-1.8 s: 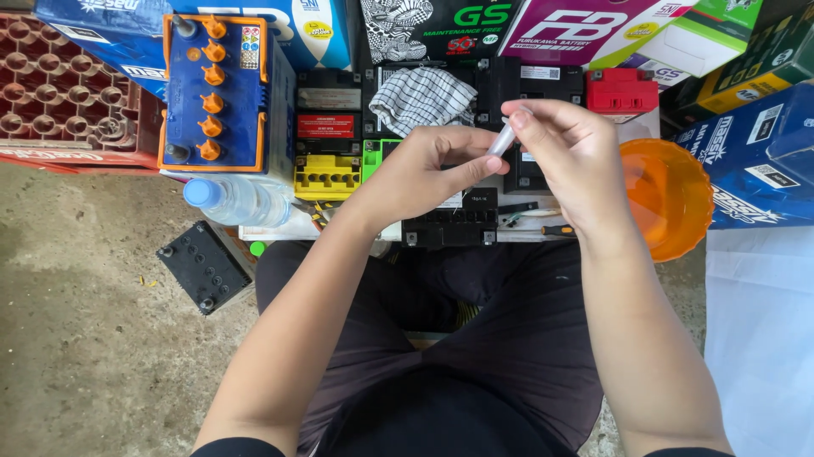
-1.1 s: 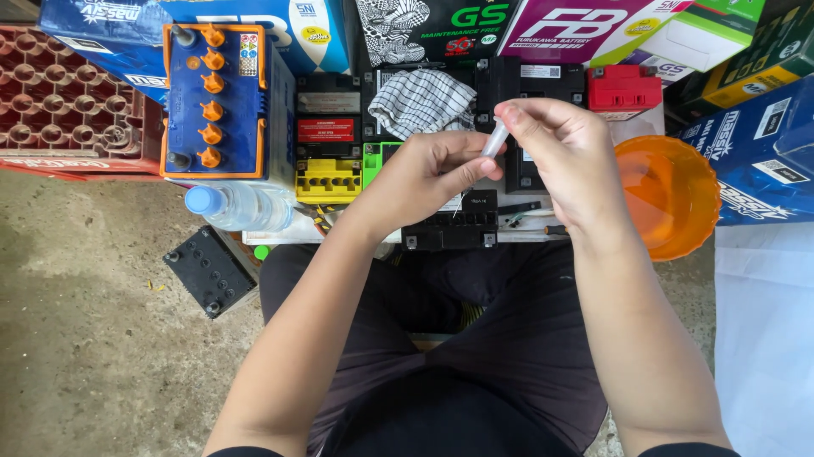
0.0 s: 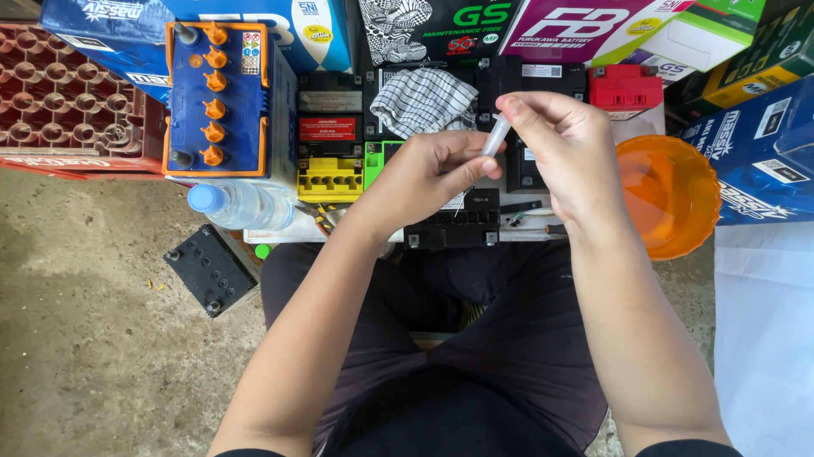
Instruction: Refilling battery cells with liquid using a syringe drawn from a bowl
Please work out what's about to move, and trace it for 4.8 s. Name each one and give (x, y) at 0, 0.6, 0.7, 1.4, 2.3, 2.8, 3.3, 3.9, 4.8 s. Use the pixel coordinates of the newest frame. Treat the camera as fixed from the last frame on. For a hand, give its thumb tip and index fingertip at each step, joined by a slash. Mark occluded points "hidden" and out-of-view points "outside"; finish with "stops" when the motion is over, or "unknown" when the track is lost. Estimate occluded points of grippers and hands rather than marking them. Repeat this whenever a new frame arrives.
clear plastic syringe with needle: (493, 140) (493, 139) (493, 139) (499, 150) (496, 149) (498, 146) (500, 149) (504, 148) (506, 152)
left hand: (488, 167)/(499, 145) (487, 169)/(498, 146) (487, 168)/(498, 146) (489, 173)/(507, 146) (486, 159)/(509, 149) (487, 158)/(509, 141) (491, 170)/(509, 157) (493, 171)/(512, 155) (497, 176)/(508, 169)
right hand: (505, 101)/(501, 97) (503, 99)/(497, 96) (502, 99)/(497, 96) (516, 116)/(512, 109) (510, 108)/(500, 100) (511, 109)/(502, 100) (514, 115)/(508, 105) (519, 113)/(513, 102) (520, 118)/(515, 107)

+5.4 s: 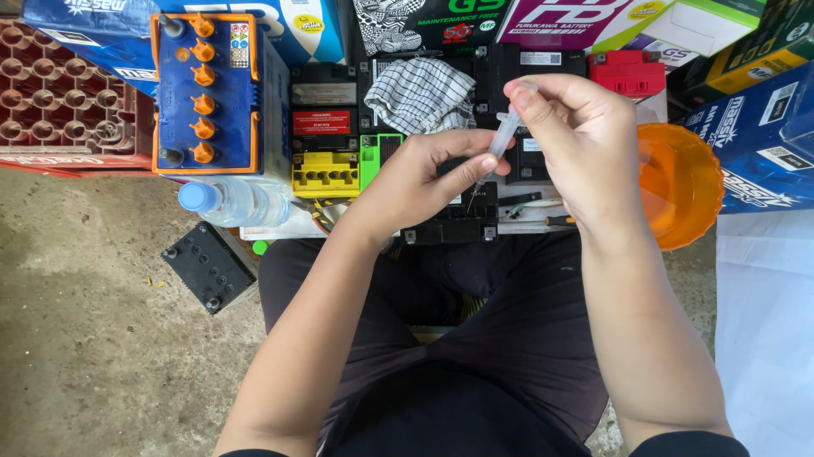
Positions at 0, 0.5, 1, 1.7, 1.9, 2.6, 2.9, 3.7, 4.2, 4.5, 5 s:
clear plastic syringe with needle: (501, 141) (555, 154) (577, 266) (528, 293) (522, 298) (476, 307) (475, 305) (469, 297) stops
left hand: (492, 168)/(504, 158) (475, 185)/(477, 134) (440, 264)/(423, 174) (440, 267)/(422, 191) stops
right hand: (519, 99)/(514, 86) (577, 146)/(566, 114) (596, 295)/(595, 266) (543, 370)/(531, 310) (525, 376)/(519, 323) (485, 388)/(470, 329) (484, 380)/(469, 330) (478, 363)/(464, 317) (478, 357)/(467, 318) (477, 355)/(468, 318) (479, 345)/(469, 320)

